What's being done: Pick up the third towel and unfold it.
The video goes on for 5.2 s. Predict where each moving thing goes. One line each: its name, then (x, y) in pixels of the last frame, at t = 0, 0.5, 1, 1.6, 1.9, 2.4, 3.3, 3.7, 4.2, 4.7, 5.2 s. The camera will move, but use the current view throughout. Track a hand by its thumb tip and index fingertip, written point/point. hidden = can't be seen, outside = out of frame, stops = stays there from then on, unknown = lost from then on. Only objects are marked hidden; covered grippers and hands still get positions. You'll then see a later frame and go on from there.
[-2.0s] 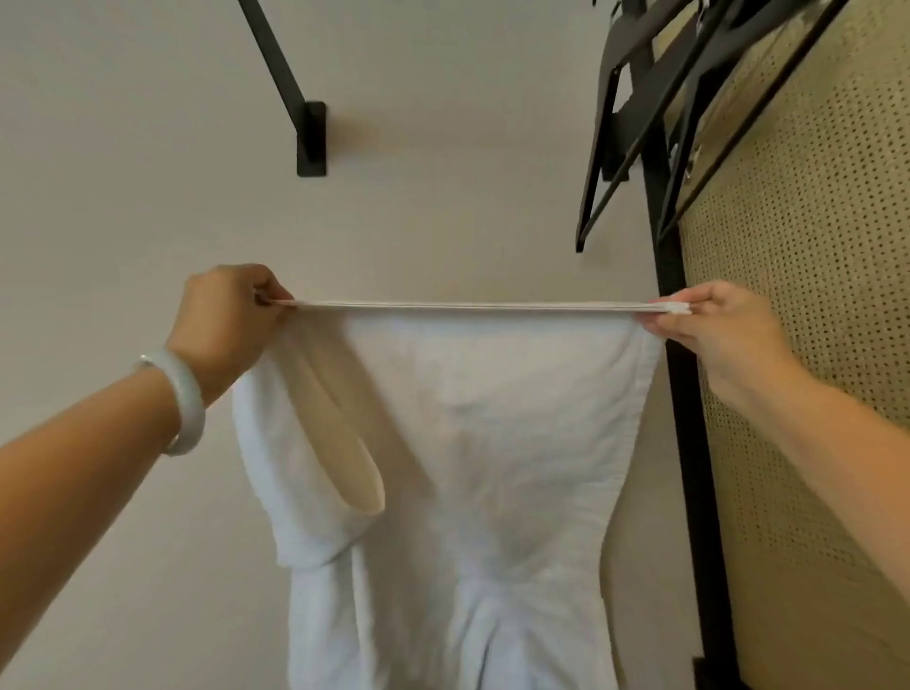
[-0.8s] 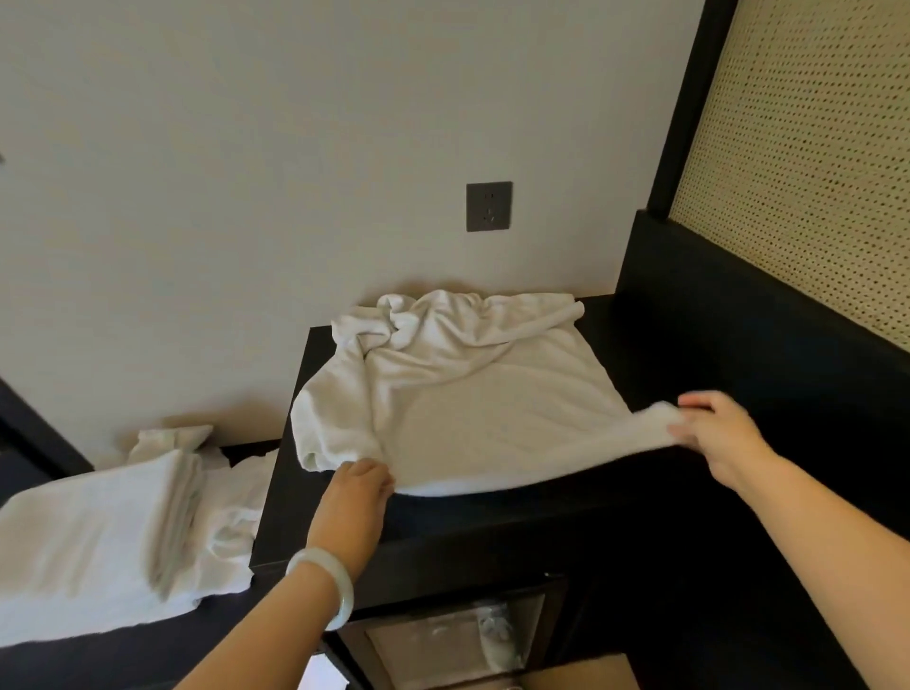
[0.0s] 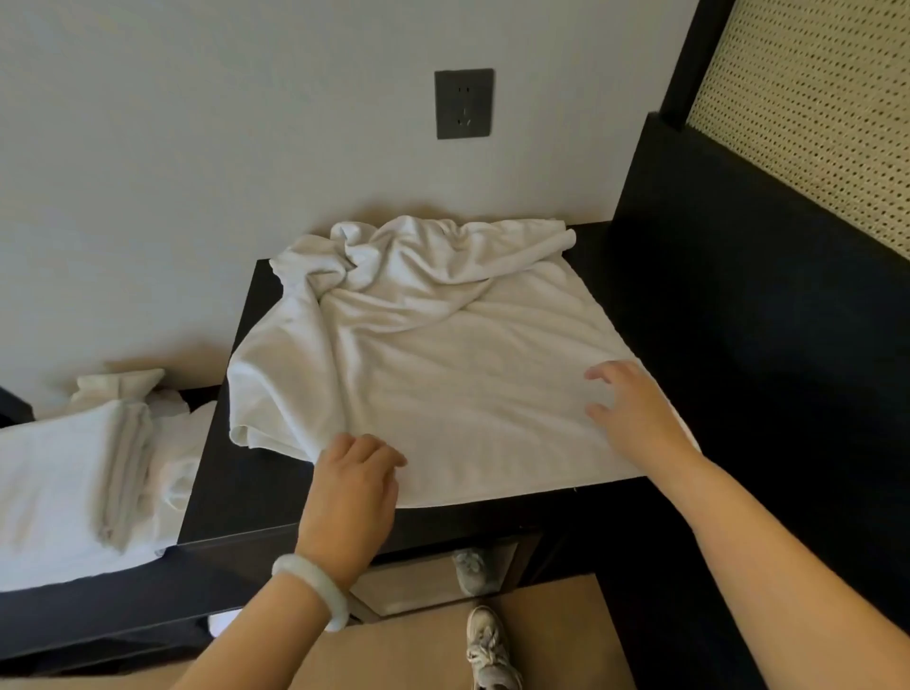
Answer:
white towel: (441, 363) (444, 364) (449, 366) (482, 361) (477, 354) (416, 371) (423, 386) (418, 391) (413, 399) (418, 395) (411, 397)
left hand: (389, 476)/(402, 470) (476, 480)/(471, 474) (417, 415)/(411, 398) (321, 420)/(319, 371) (284, 455)/(265, 429) (152, 522)/(150, 491) (174, 532)/(180, 513) (152, 571)/(164, 543) (311, 480)/(299, 430) (226, 410)/(209, 413) (186, 393)/(195, 414)
right hand: (586, 407)/(581, 378) (543, 473)/(539, 473) (530, 386)/(523, 369) (449, 375)/(451, 351) (416, 400)/(419, 358) (416, 400)/(420, 359) (441, 508)/(433, 493) (430, 473)/(421, 478) (418, 432)/(426, 381) (380, 398)/(376, 369) (371, 402)/(380, 356)

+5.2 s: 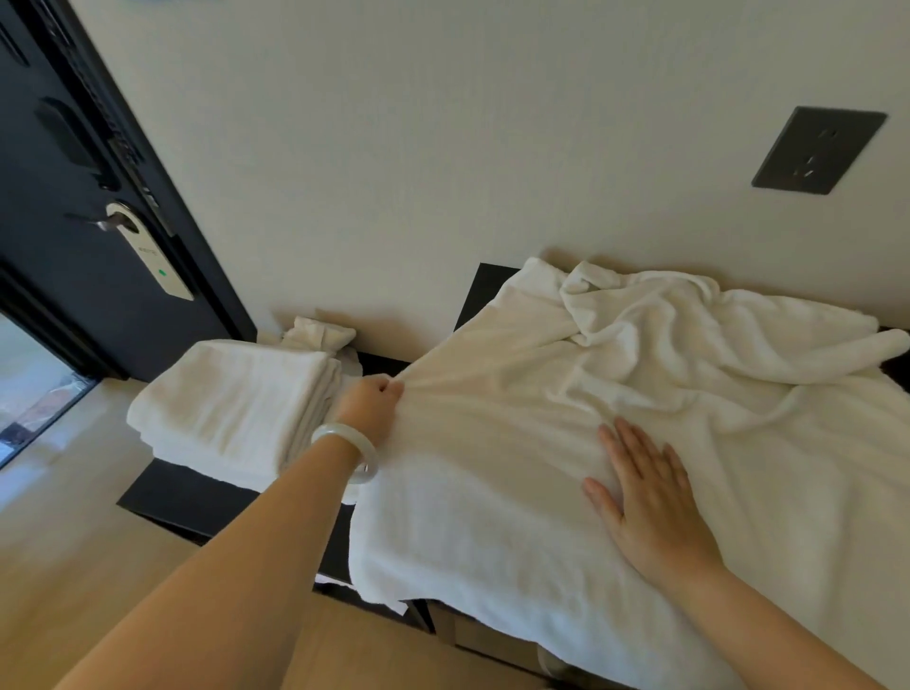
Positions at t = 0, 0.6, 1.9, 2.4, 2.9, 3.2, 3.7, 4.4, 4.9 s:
white towel: (640, 491) (667, 505) (706, 440) (662, 426) (645, 408) (642, 400) (642, 405) (669, 445) (658, 424)
left hand: (403, 386)/(405, 409) (561, 455)/(547, 394) (681, 465)/(673, 427) (542, 349)/(541, 334) (489, 331)/(474, 325) (509, 308)/(502, 321) (463, 304)/(442, 297) (566, 453)/(540, 422) (517, 295)/(510, 288)
right hand: (594, 478)/(606, 422) (711, 452)/(724, 423) (741, 440)/(744, 394) (697, 395)/(691, 362) (667, 379)/(662, 372) (667, 376)/(663, 369) (651, 375)/(655, 338) (705, 455)/(704, 437) (663, 326)/(665, 328)

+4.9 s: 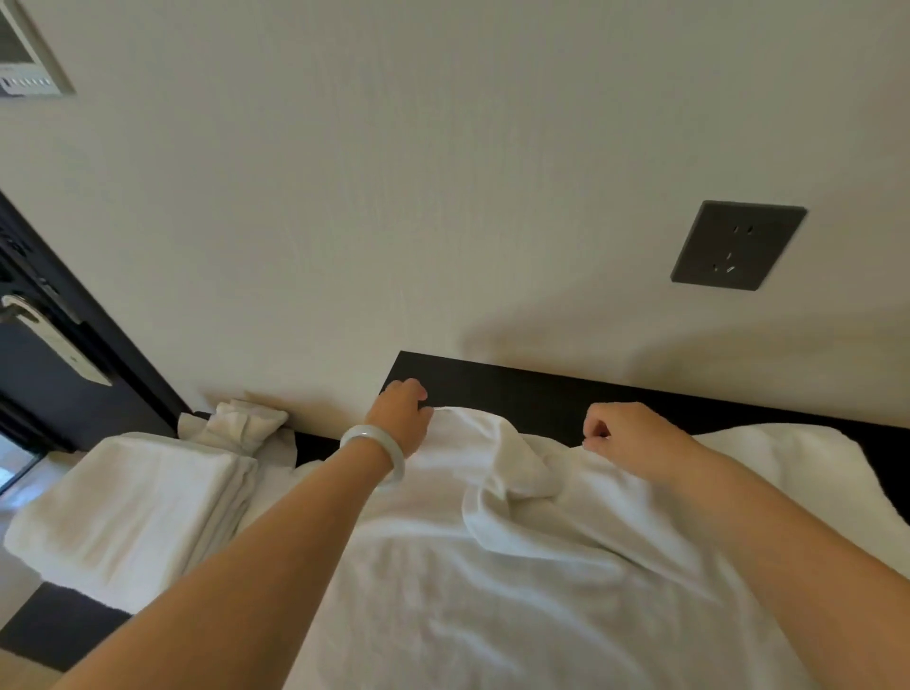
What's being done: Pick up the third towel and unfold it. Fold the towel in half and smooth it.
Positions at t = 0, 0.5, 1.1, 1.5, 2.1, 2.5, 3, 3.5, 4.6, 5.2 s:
white towel: (583, 569) (566, 542) (528, 513) (511, 510) (518, 505) (508, 481) (551, 481) (588, 533) (604, 546) (645, 553)
left hand: (424, 402)/(420, 390) (429, 390)/(429, 394) (389, 356)/(394, 345) (378, 337)/(373, 326) (370, 339)/(367, 336) (380, 322)/(370, 318) (412, 364)/(404, 348) (560, 497)/(539, 435) (627, 463)/(615, 423) (636, 425)/(637, 417)
right hand: (587, 440)/(591, 442) (607, 462)/(629, 459) (596, 380)/(599, 385) (553, 400)/(572, 412) (568, 422)/(583, 411) (604, 357)/(619, 342) (615, 388)/(613, 387) (709, 464)/(719, 439) (861, 487)/(881, 498) (892, 465)/(909, 455)

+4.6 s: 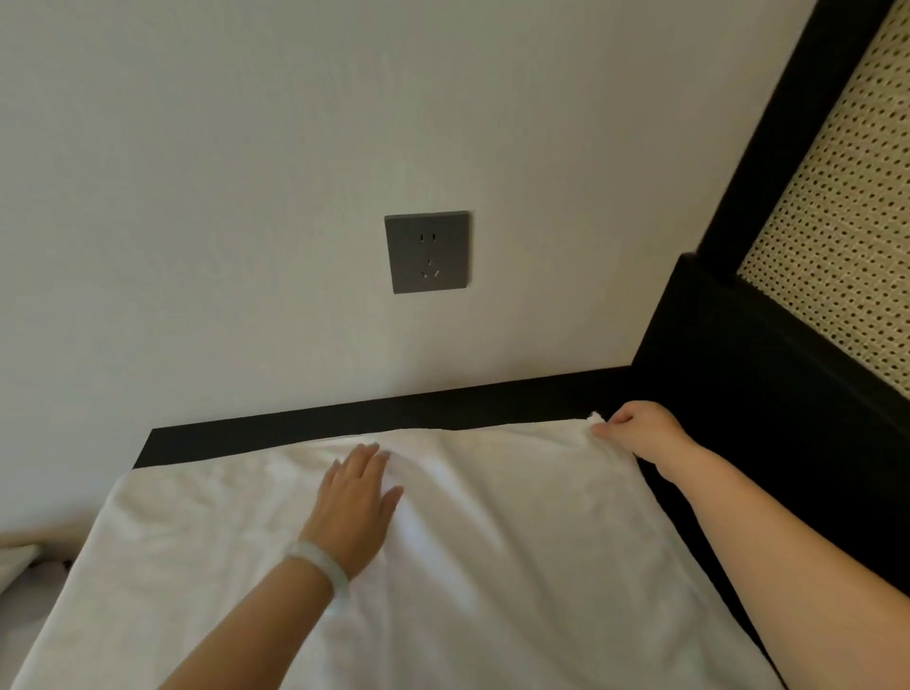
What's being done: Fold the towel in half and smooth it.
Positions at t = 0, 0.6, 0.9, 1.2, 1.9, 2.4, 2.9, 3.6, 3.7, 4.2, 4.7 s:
white towel: (398, 569) (442, 557) (445, 556) (442, 549) (447, 545) (422, 544) (420, 567) (416, 559) (408, 546) (389, 541) (360, 536)
left hand: (399, 478)/(389, 440) (417, 433)/(416, 424) (417, 427)/(418, 423) (416, 424)/(429, 424) (420, 401)/(406, 403) (447, 477)/(422, 463) (403, 480)/(387, 434) (373, 482)/(373, 443) (308, 502)/(327, 459) (129, 471)/(124, 490) (159, 448)/(156, 462)
right hand: (591, 428)/(604, 432) (609, 401)/(615, 390) (598, 421)/(602, 406) (601, 402)/(609, 398) (615, 384)/(619, 381) (574, 443)/(589, 400) (564, 438)/(572, 401) (390, 463)/(403, 425) (370, 474)/(385, 429) (361, 480)/(379, 430) (312, 479)/(329, 430)

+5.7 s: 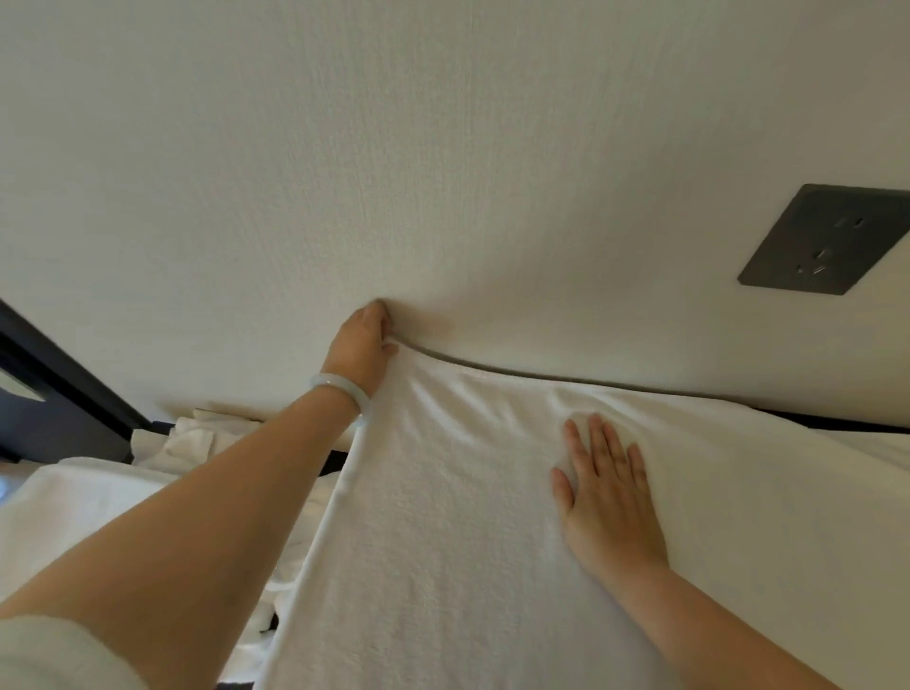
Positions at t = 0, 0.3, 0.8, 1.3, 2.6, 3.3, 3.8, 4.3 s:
white towel: (597, 541) (611, 540) (644, 571) (666, 624) outside outside outside outside
left hand: (391, 342)/(387, 329) (501, 454)/(485, 407) (545, 478)/(525, 422) (583, 544)/(569, 478) outside/(707, 660) (568, 532)/(536, 468) (601, 637)/(574, 558) outside/(513, 627)
right hand: (566, 465)/(579, 414) (560, 467)/(567, 419) (735, 473)/(746, 428) (808, 564)/(811, 505) outside (847, 561)/(865, 513) (855, 666)/(878, 600) outside/(858, 667)

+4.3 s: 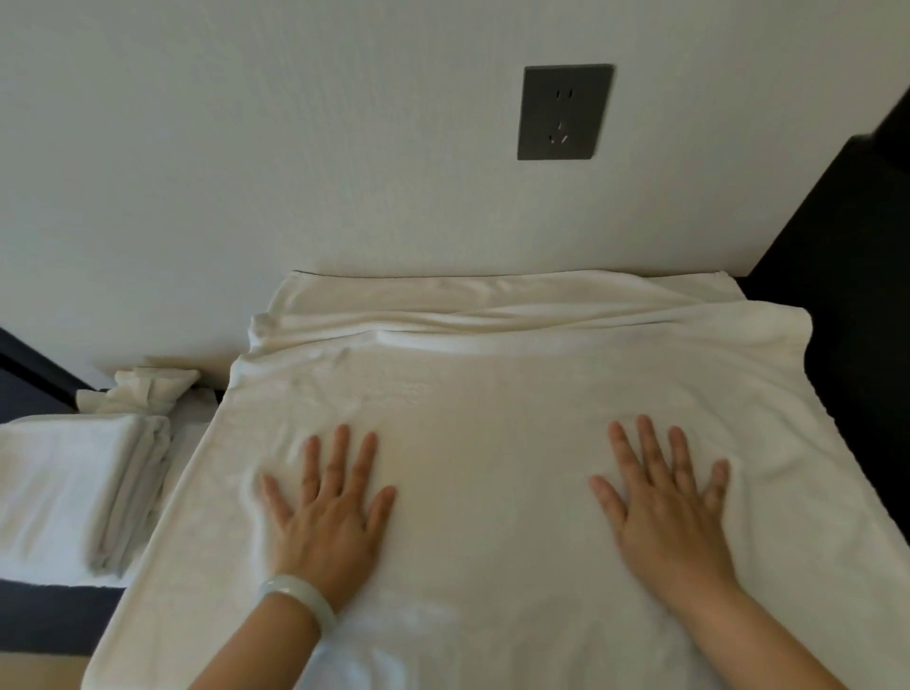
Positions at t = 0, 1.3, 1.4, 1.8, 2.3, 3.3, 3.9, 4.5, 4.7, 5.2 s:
white towel: (512, 484) (493, 477) (485, 479) (426, 488) (420, 503) (481, 471) (503, 472) (500, 519) (494, 526) (487, 426)
left hand: (383, 489)/(363, 429) (279, 508)/(255, 457) (286, 509)/(264, 457) (137, 577)/(170, 600) (125, 592)/(106, 648) (607, 513)/(608, 448) (606, 515)/(606, 451) outside/(347, 579) outside/(332, 589) (286, 417)/(289, 424)
right hand: (602, 477)/(619, 425) (438, 509)/(454, 449) (371, 529)/(391, 477) (309, 573)/(328, 496) (317, 563)/(329, 491) (635, 546)/(654, 488) (807, 559)/(855, 513) outside/(539, 552) outside/(534, 573) (593, 478)/(580, 457)

